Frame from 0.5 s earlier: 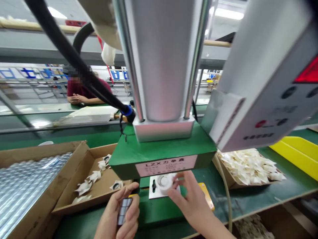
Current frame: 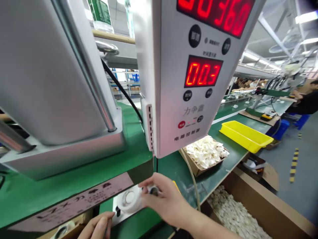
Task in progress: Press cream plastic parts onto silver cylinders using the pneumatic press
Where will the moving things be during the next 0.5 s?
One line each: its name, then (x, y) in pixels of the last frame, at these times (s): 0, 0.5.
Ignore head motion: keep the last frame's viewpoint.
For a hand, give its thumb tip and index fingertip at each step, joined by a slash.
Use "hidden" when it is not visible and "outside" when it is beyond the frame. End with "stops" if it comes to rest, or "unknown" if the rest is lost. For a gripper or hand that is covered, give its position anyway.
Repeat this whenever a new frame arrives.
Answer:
short stack of silver cylinders: outside (108, 216)
right hand: (149, 195)/(143, 190) (198, 160)/(196, 157)

